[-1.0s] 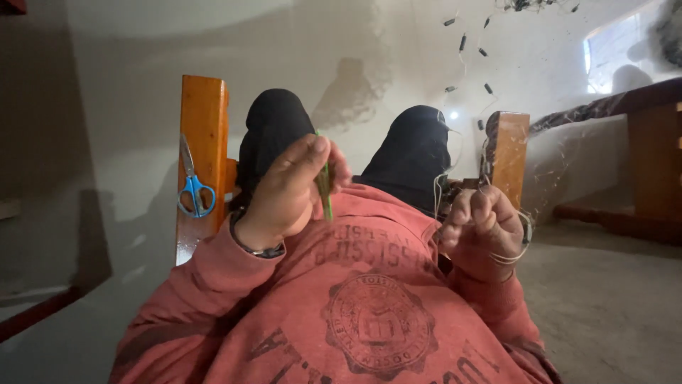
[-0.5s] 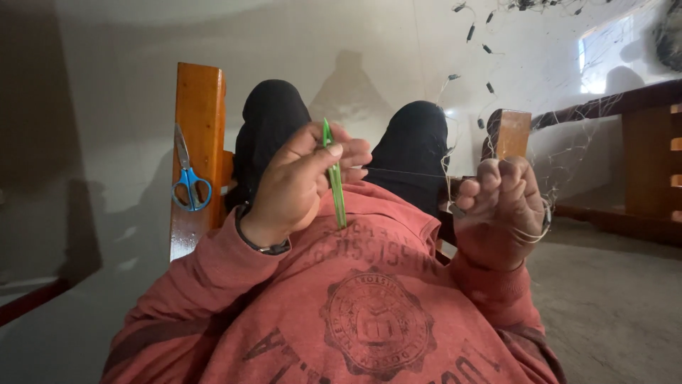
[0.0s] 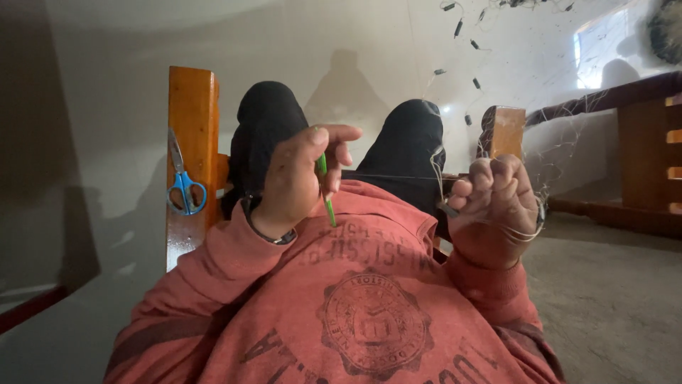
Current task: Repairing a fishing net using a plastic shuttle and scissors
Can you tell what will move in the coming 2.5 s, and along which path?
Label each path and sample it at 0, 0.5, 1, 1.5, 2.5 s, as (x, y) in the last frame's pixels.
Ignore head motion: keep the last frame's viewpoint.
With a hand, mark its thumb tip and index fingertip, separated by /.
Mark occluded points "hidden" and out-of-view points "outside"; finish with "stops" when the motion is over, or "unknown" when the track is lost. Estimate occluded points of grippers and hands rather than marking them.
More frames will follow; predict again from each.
green plastic netting shuttle: (324, 179) (333, 185) (336, 186) (348, 193) (333, 166)
fishing net with small weights: (515, 162) (516, 163) (523, 158) (533, 153) (518, 164)
left hand: (323, 131)/(353, 130) (340, 147)/(370, 135) (351, 154)/(366, 146) (362, 163)/(336, 200) (313, 126)/(317, 148)
right hand: (513, 180)/(501, 185) (518, 185)/(504, 189) (534, 176)/(523, 181) (533, 169)/(531, 178) (495, 197)/(497, 199)

